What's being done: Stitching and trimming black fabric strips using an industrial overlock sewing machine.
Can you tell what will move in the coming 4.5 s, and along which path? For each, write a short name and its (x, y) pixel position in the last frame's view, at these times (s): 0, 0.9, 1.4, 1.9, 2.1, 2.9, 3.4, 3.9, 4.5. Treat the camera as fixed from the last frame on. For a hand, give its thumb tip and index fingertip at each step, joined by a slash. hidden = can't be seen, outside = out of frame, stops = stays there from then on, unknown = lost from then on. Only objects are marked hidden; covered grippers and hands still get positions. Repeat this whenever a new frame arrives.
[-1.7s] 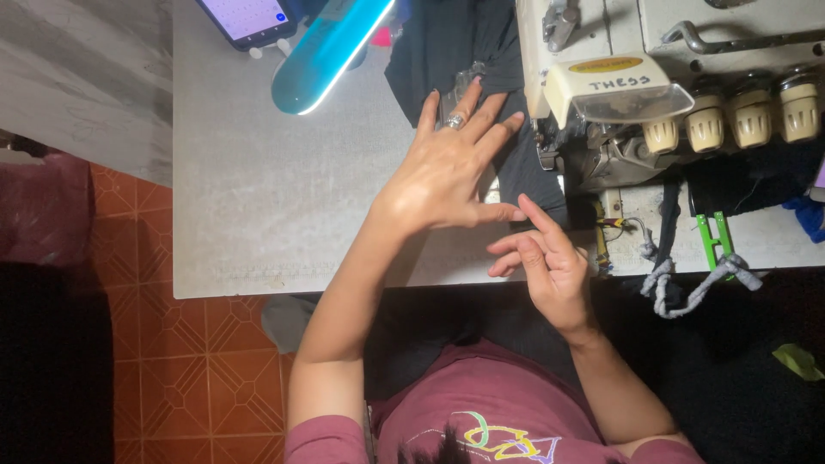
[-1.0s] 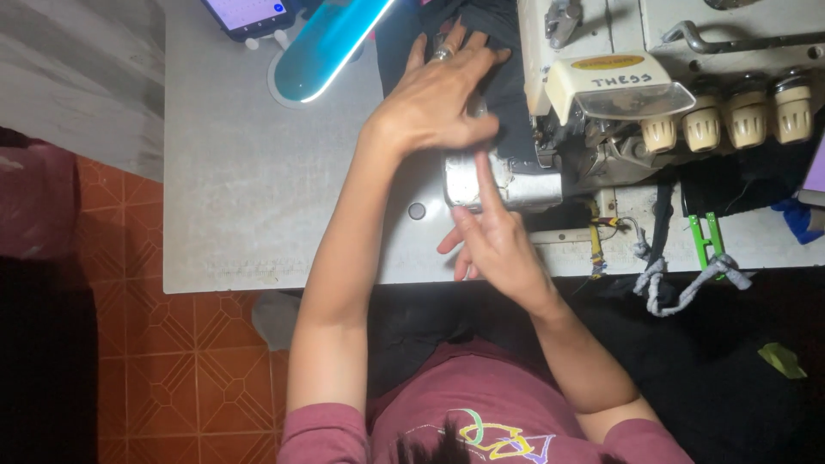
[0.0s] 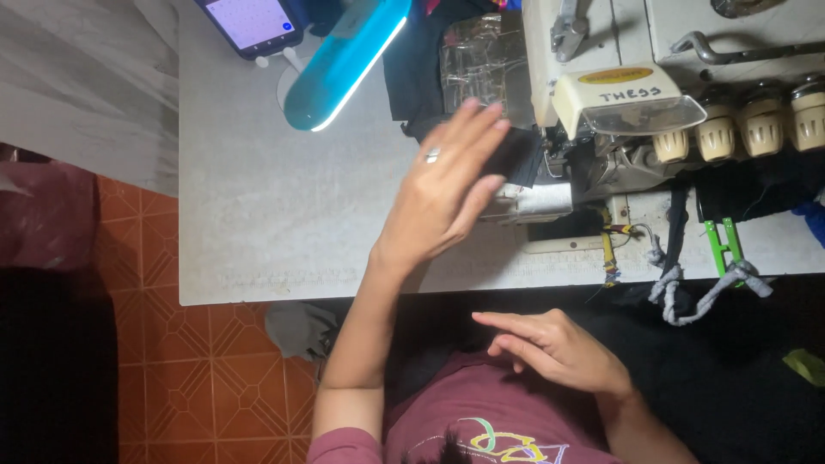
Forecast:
black ribbed fabric strip: (464, 135) (467, 162) (438, 116) (511, 251) (521, 223) (530, 270) (532, 257) (530, 268) (531, 268)
left hand: (496, 175)/(499, 129) (532, 228)/(545, 190) (498, 167)/(513, 128) (474, 373)/(479, 316) (475, 297)/(476, 249) (543, 210)/(529, 152) (515, 196)/(530, 146) (541, 226)/(548, 191) (537, 228)/(544, 191)
right hand: (499, 345)/(474, 317) (566, 222)/(569, 197) (575, 251)/(575, 226) (549, 274)/(535, 247) (535, 274)/(525, 241) (510, 430)/(503, 417) (498, 415)/(481, 403) (492, 410)/(474, 399) (493, 401)/(476, 391)

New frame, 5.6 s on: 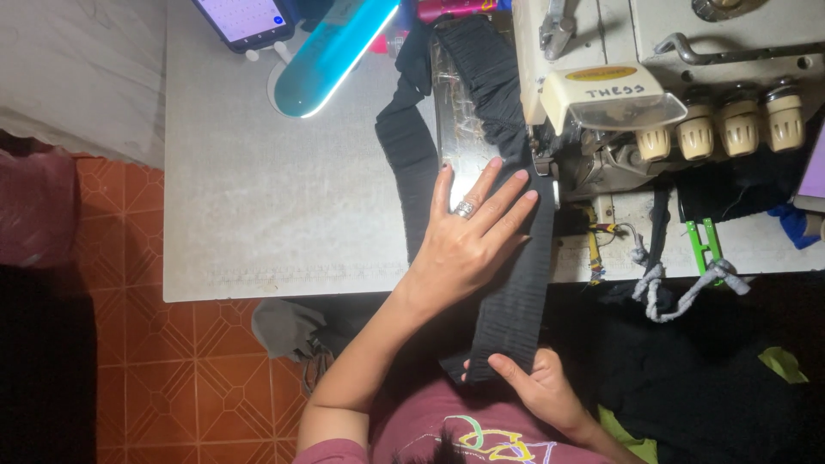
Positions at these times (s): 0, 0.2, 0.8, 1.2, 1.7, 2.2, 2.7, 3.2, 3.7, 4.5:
black ribbed fabric strip: (522, 258) (522, 258) (514, 185) (512, 172) (507, 160) (494, 152) (486, 133) (472, 109) (422, 103) (422, 103)
left hand: (523, 227)/(534, 194) (524, 228)/(533, 194) (521, 231)/(535, 206) (523, 235)/(539, 209) (520, 232)/(536, 204) (525, 217)/(518, 143) (512, 168)/(505, 93) (487, 129)/(458, 55) (276, 174)/(265, 142) (371, 349)/(375, 355)
right hand: (490, 358)/(473, 366) (495, 356)/(491, 363) (516, 332)/(548, 292) (517, 325)/(531, 288) (511, 305)/(525, 261) (524, 258)/(529, 213) (512, 234)/(517, 185) (476, 312)/(458, 279) (473, 340)/(451, 325) (463, 356)/(444, 336)

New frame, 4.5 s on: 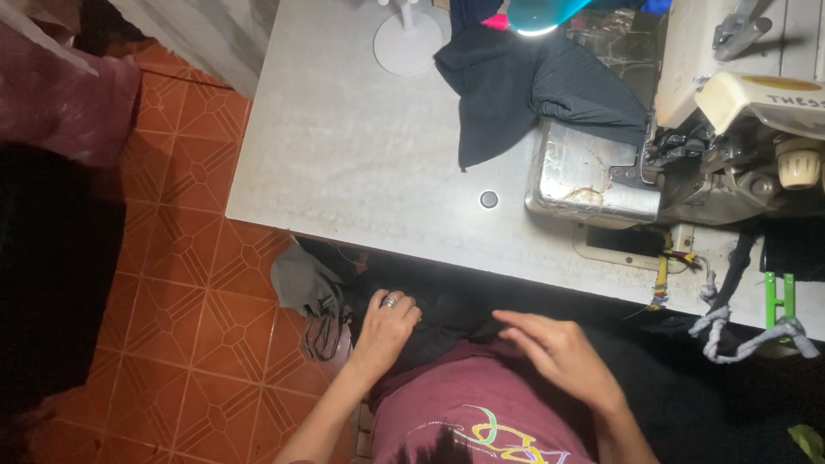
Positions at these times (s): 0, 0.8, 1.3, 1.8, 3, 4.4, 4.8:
black ribbed fabric strip: hidden hidden hidden hidden (420, 333) (508, 335) (532, 333)
green thread snips: (779, 299) (779, 299) (779, 299) (779, 299) (770, 287) (574, 349) (610, 327)
left hand: (410, 312)/(412, 319) (436, 344)/(435, 347) outside unknown
right hand: (512, 339)/(496, 315) (589, 309)/(582, 293) (462, 357)/(451, 340) (466, 335)/(455, 317) (758, 287)/(786, 280) (538, 329)/(534, 324) (578, 327)/(610, 288)

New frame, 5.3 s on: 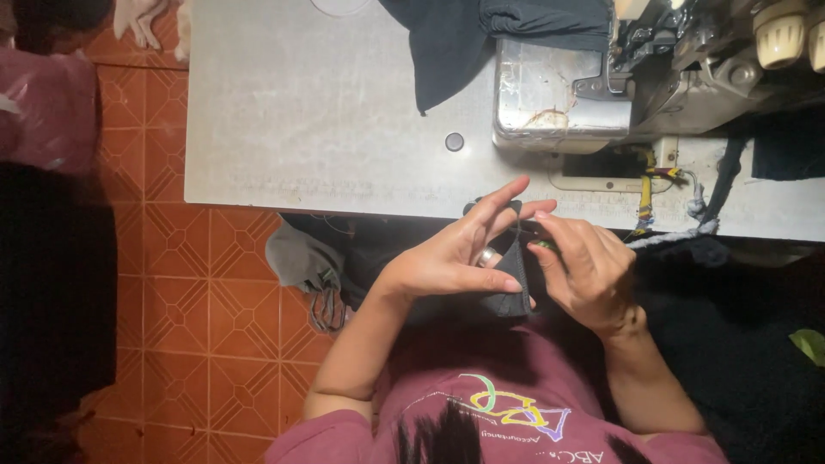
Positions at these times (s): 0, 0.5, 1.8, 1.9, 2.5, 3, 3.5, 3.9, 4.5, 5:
black ribbed fabric strip: (508, 273) (489, 255) (485, 183) (488, 181) (580, 238) (537, 174) (548, 170) (547, 166) (572, 194) (579, 196)
green thread snips: (544, 242) (723, 202) (774, 194) stops
left hand: (514, 288)/(526, 179) (508, 222)/(536, 198) (379, 154)/(400, 156) (368, 163)/(388, 166) (508, 243)/(511, 180) (549, 130)/(546, 144) (542, 140)/(571, 71) (542, 110)/(567, 96) (551, 130)/(620, 95) (554, 129)/(624, 88)
right hand: (530, 245)/(537, 214) (699, 190)/(732, 163) (588, 230)/(588, 221) (621, 217)/(616, 205) (553, 190)/(546, 166) (643, 201)/(645, 184) (523, 225)/(516, 209) (548, 234)/(533, 231) (548, 268)/(542, 277) (550, 262)/(542, 270)

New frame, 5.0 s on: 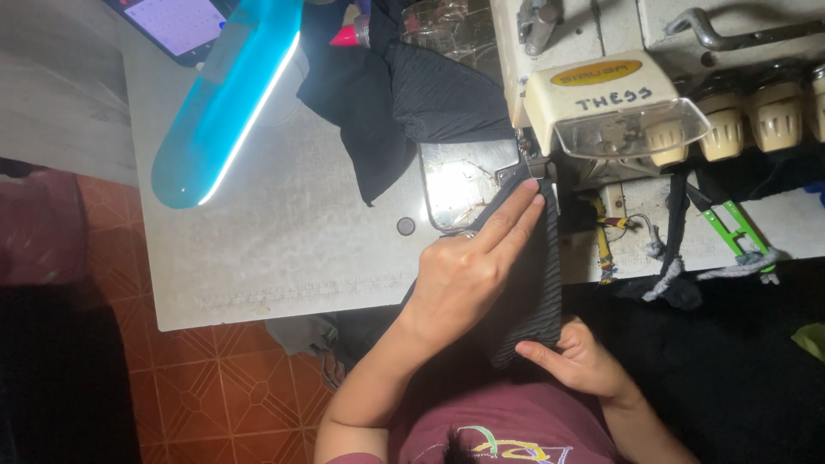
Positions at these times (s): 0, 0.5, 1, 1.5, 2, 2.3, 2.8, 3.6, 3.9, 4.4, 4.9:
black ribbed fabric strip: (391, 103) (391, 103) (351, 88) (376, 119) (366, 149) (368, 185) (381, 227) (411, 182) (412, 192) (407, 265) hidden
black ribbed fabric strip: (528, 284) (519, 254) (515, 222) (523, 204) (463, 171) (457, 198) (466, 216) (487, 194) stops
green thread snips: (728, 224) (728, 224) (728, 224) (728, 224) (728, 224) (714, 226) (515, 324) (753, 210) (742, 232) stops
left hand: (482, 238)/(536, 197) (475, 238)/(515, 201) (422, 112)/(403, 68) (410, 191)/(411, 179) (331, 284)/(334, 279) (383, 334)/(383, 329) (408, 369)/(406, 357) (382, 249)/(351, 234) (372, 295)/(366, 297) (401, 374)/(389, 377) (431, 322)/(430, 324)
right hand: (518, 347)/(513, 354) (518, 346)/(529, 360) (533, 334)/(516, 335) (541, 306)/(526, 291) (595, 266)/(588, 255) (706, 229)/(723, 219) (484, 327)/(493, 310) (727, 206)/(755, 179) (620, 262)/(629, 245) (517, 376)/(516, 354) unknown

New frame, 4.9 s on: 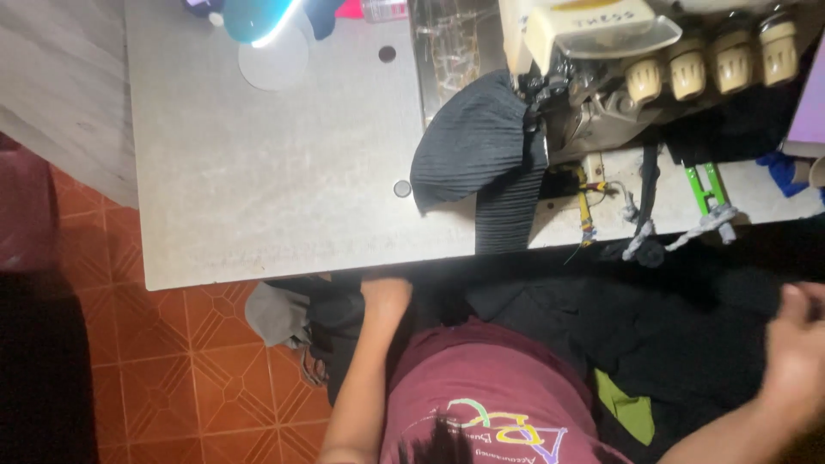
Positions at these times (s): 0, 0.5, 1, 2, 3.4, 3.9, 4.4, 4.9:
black ribbed fabric strip: (483, 155) (478, 147) (478, 143) (464, 115) (463, 75) (452, 49) (459, 83) (431, 130)
left hand: (420, 289)/(419, 294) (498, 213)/(511, 192) (488, 194)/(513, 172) (505, 205)/(512, 173) (500, 181)/(508, 140) (496, 136)/(493, 93) (457, 74)/(442, 57) (445, 135)/(484, 97)

